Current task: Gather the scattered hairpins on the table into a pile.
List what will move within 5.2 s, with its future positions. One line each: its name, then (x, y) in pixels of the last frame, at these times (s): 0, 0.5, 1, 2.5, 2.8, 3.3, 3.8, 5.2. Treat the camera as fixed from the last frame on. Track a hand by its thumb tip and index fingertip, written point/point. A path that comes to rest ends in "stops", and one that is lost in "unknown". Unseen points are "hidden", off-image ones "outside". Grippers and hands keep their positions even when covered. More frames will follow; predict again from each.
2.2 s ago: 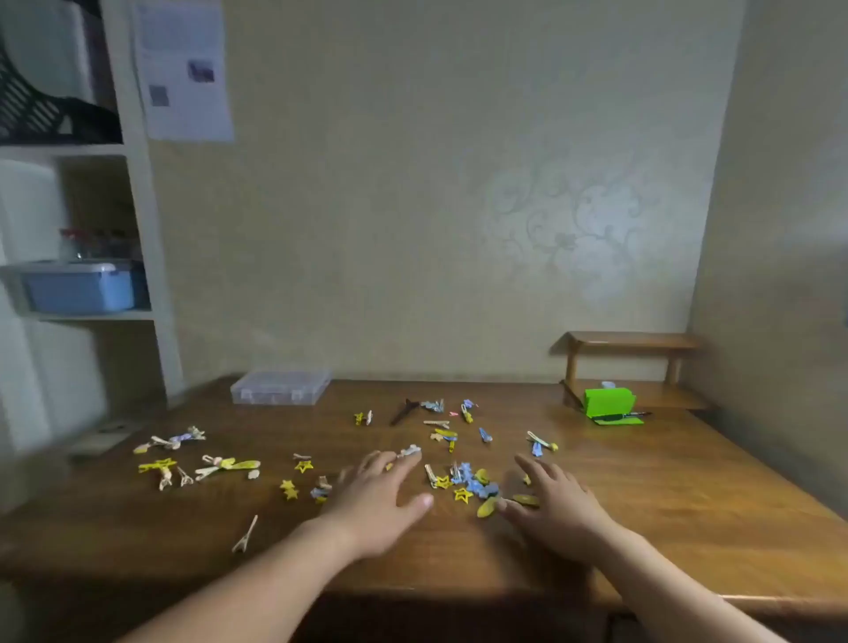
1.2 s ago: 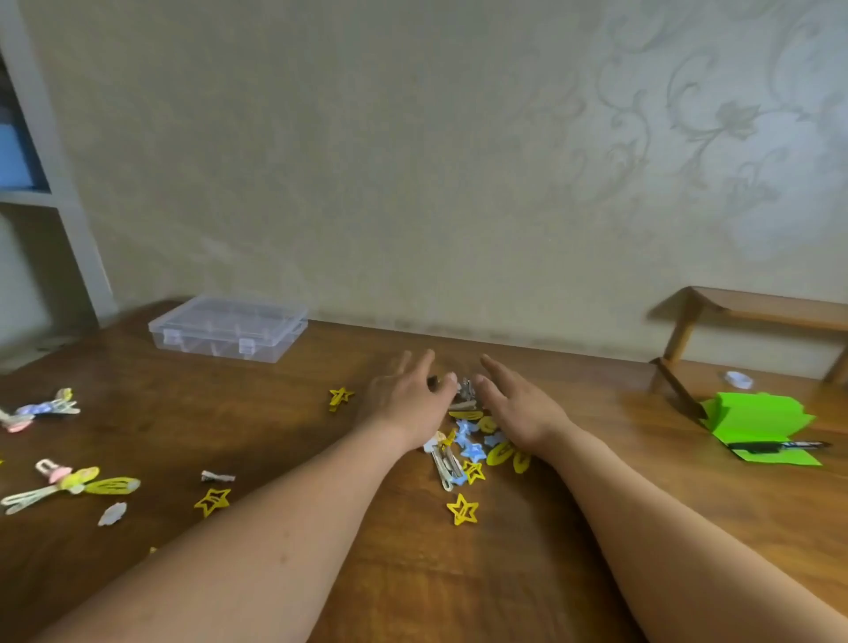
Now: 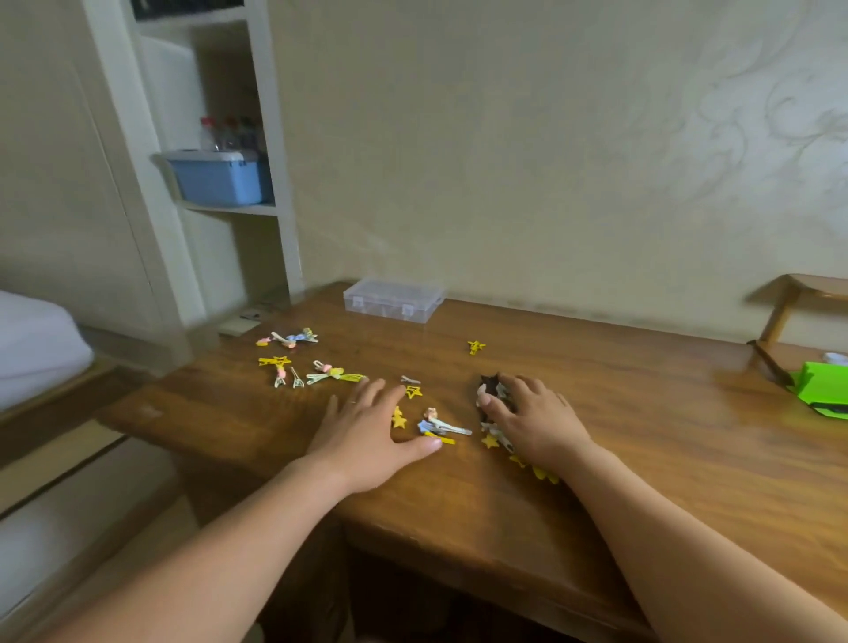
pile of colorful hairpins: (497, 422) (485, 423) (485, 424) (478, 429) (465, 421) (521, 425) (532, 427) (544, 395)
left hand: (442, 437)/(409, 382) (358, 337)/(360, 325) (326, 321)/(324, 326) (470, 351)/(466, 352) (448, 354)/(442, 355) (544, 375)/(540, 383) (531, 479)/(506, 388) (571, 403)/(548, 350)
right hand: (484, 392)/(501, 375) (474, 328)/(481, 341) (462, 330)/(449, 360) (503, 390)/(517, 377) (479, 459)/(515, 384) (512, 428)/(541, 376) (563, 383)/(561, 362) (573, 363)/(559, 377)

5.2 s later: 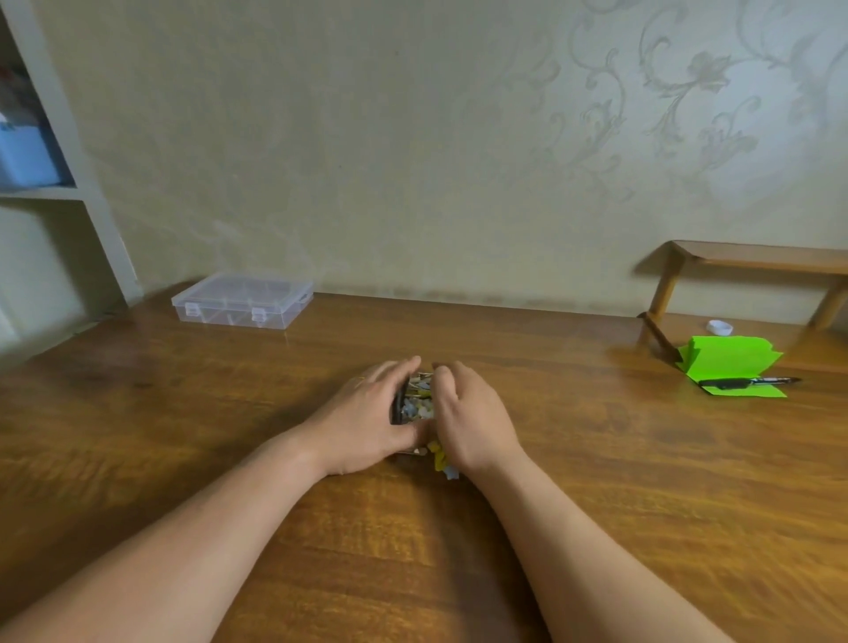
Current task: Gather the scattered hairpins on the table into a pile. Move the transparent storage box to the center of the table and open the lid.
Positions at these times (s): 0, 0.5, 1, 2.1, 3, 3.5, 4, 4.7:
pile of colorful hairpins: (421, 408) (417, 423) stops
transparent storage box: (242, 301) (242, 301) (242, 301) (279, 302) (533, 366) (534, 365) (528, 367) (518, 366)
left hand: (441, 425)/(420, 354) (404, 369)/(414, 345) (369, 329)/(389, 331) (230, 286)/(229, 294) (499, 378)/(474, 346) (520, 390)/(508, 340) (531, 319)/(506, 305) (474, 303)/(451, 304)
right hand: (444, 371)/(431, 389) (444, 346)/(437, 356) (407, 325)/(415, 351) (310, 310)/(330, 295) (566, 409)/(616, 357) (559, 402)/(608, 357) (563, 402)/(612, 335) (558, 382)/(581, 374)

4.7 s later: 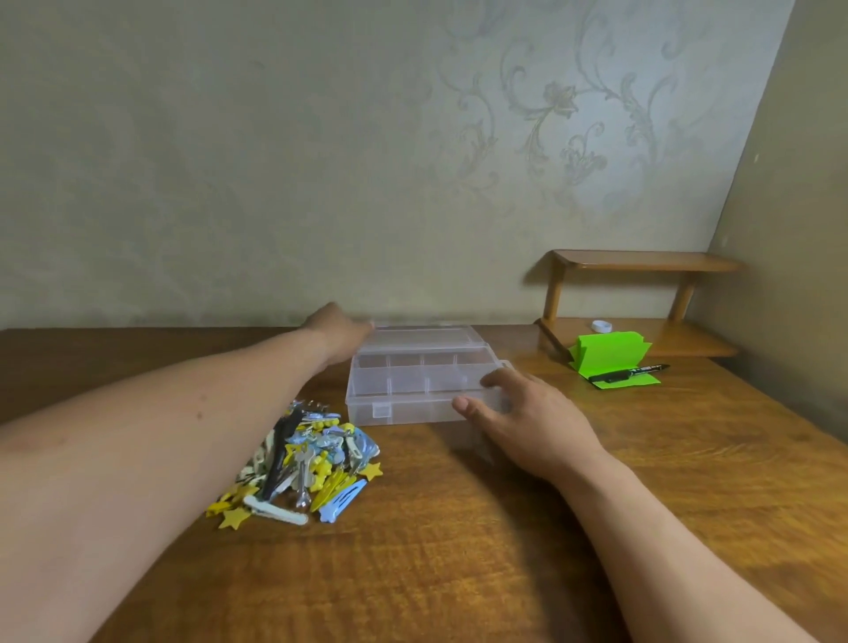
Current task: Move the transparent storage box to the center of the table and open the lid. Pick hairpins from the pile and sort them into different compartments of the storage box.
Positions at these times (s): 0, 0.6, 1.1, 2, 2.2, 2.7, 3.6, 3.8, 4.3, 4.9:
transparent storage box: (421, 384) (404, 387) stops
blue snap hair clip: hidden (359, 450) (346, 452) (378, 331) (368, 359) hidden hidden hidden hidden hidden
pale blue hair clip: hidden hidden hidden (382, 464) (382, 464) (382, 464) (379, 467) (395, 461) (406, 352) hidden
left hand: (373, 322)/(350, 326) (261, 376)/(257, 366) (273, 387)/(279, 388) (268, 384)/(272, 392) stops
right hand: (456, 395)/(482, 384) (401, 425)/(389, 431) (363, 438)/(369, 443) (386, 333)/(385, 342) (381, 367)/(386, 374) (369, 363)/(387, 373) (350, 458)/(358, 470) (362, 445)/(362, 453) (389, 345)/(394, 352) (381, 357)/(386, 367)

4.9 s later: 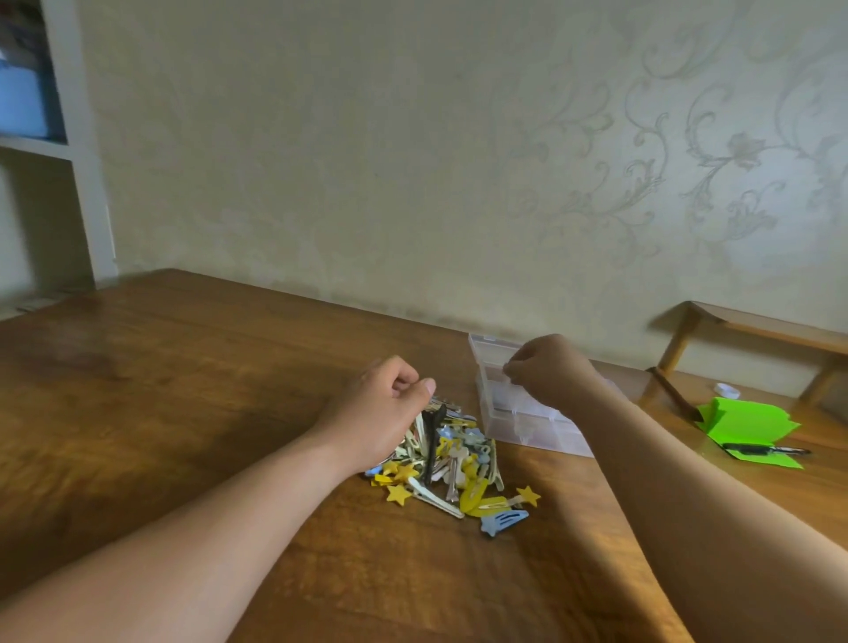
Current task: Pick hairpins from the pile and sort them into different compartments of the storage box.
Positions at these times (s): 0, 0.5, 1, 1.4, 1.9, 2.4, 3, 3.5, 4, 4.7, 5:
hairpin with yellow tip: (494, 467) (494, 467) (496, 456) (493, 453) (542, 374) (499, 363) (495, 375) (491, 386) stops
blue star snap clip: (504, 522) (504, 522) (504, 522) (504, 522) (504, 522) (504, 522) (504, 522) (504, 522) (495, 504) (505, 423) (534, 364)
right hand: (514, 371)/(515, 381) (498, 436)/(509, 452) (486, 471)/(505, 472) (507, 472)/(502, 464) (545, 383)/(544, 398) (514, 375)/(518, 377) (512, 368)/(518, 383) (509, 465)/(516, 469) (506, 516)/(507, 500) (515, 441)/(516, 443) (540, 372)/(539, 380)

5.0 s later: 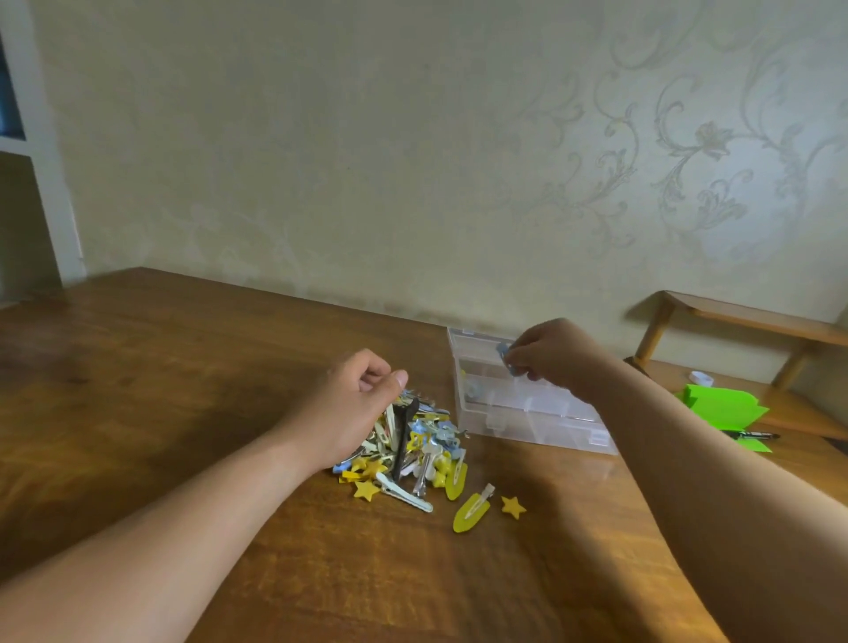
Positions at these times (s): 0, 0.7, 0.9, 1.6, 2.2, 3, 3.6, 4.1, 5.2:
blue star snap clip: (507, 355) (474, 388) stops
yellow oval hair clip: (472, 510) (472, 510) (472, 510) (485, 490) (496, 375) (494, 383) stops
yellow oval hair clip: (456, 479) (456, 479) (456, 479) (456, 479) (456, 479) (456, 479) (451, 482) (460, 490) (509, 376)
right hand: (513, 364)/(512, 372) (486, 365)/(491, 377) (500, 348)/(493, 357) (472, 493)/(472, 484) (510, 379)/(522, 381) (474, 400)/(488, 418) (461, 459)/(474, 460) (470, 487)/(468, 475) (521, 381)/(530, 396)

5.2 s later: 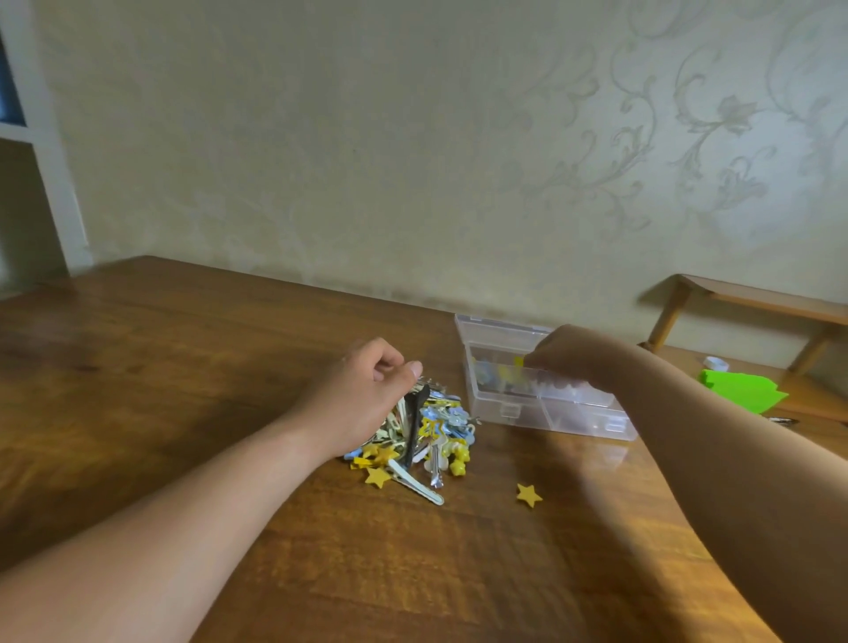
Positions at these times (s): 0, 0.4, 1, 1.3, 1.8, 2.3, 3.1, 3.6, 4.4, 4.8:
yellow oval hair clip: (521, 362) (516, 379) stops
yellow star hairpin: (529, 495) (529, 495) (521, 491) (518, 493) (502, 365) hidden hidden hidden hidden hidden
yellow star hairpin: (378, 477) (378, 477) (378, 477) (378, 477) (378, 477) (378, 477) (378, 477) (374, 458) (503, 365) hidden
right hand: (533, 367)/(542, 382) (526, 373)/(541, 385) (522, 492)/(515, 475) (522, 496)/(521, 487) (501, 363)/(521, 367) (501, 356)/(497, 371) (427, 442)/(422, 438) (377, 450)/(384, 453) (509, 363)/(505, 366) (504, 344)/(494, 348)

